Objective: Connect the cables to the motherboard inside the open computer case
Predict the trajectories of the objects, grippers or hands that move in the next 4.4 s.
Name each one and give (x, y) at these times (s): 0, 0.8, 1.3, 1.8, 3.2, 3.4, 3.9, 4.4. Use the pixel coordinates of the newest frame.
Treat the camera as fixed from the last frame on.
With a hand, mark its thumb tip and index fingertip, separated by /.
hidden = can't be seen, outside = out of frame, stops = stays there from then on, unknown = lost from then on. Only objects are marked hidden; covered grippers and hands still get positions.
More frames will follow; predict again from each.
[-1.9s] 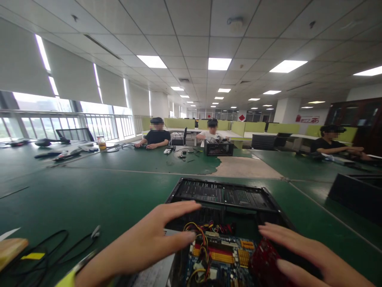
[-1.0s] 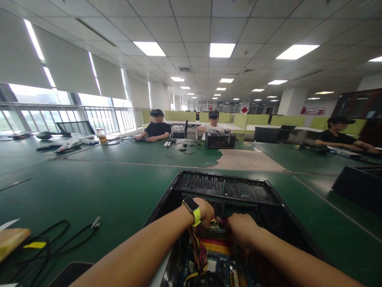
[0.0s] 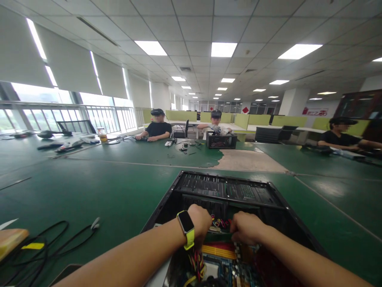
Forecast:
left hand: (197, 253)/(204, 232) (204, 242)/(207, 230) (203, 243)/(206, 230) (203, 241)/(205, 230) (203, 242)/(205, 230) (201, 244)/(205, 231) (202, 243)/(205, 231) (203, 241)/(205, 231)

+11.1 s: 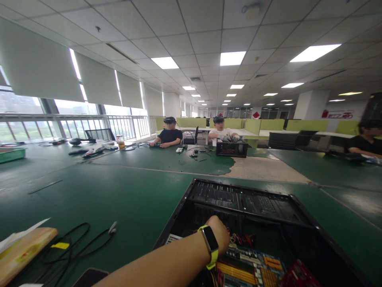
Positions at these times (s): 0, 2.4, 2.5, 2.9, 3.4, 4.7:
left hand: (221, 252)/(222, 244) (220, 262)/(222, 244) (220, 260)/(223, 244) (222, 253)/(223, 243) (217, 259)/(222, 244) (218, 262)/(223, 246)

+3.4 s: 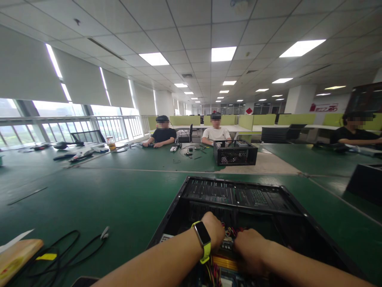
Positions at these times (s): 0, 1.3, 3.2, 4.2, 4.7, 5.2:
left hand: (212, 254)/(217, 239) (214, 257)/(219, 241) (219, 249)/(219, 241) (222, 252)/(221, 239) (217, 255)/(220, 240) (219, 252)/(221, 242)
right hand: (243, 267)/(243, 256) (243, 269)/(240, 254) (239, 244)/(234, 246) (238, 264)/(237, 249) (242, 263)/(238, 249) (238, 213)/(243, 218)

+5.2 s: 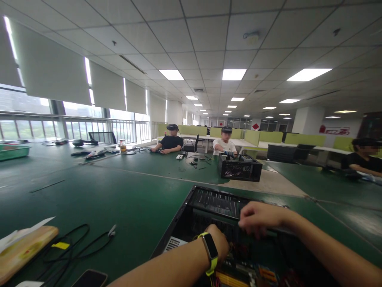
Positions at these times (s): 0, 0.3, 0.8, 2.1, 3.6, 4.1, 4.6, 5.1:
green RAM stick: (233, 269) hidden hidden hidden (225, 263) stops
left hand: (221, 264)/(223, 254) (223, 268)/(223, 256) (223, 266)/(223, 255) (226, 264)/(222, 248) stops
right hand: (242, 224)/(246, 230) (249, 184)/(258, 190) (244, 193)/(252, 198) (245, 278)/(237, 272) (251, 283)/(242, 269) (248, 279)/(238, 263) (246, 278)/(237, 261) (249, 278)/(236, 258)

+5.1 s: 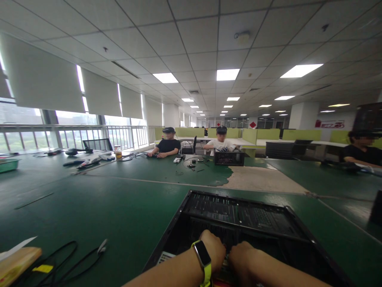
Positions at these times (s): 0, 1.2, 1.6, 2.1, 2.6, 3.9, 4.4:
left hand: (221, 269)/(220, 257) (217, 277)/(218, 258) stops

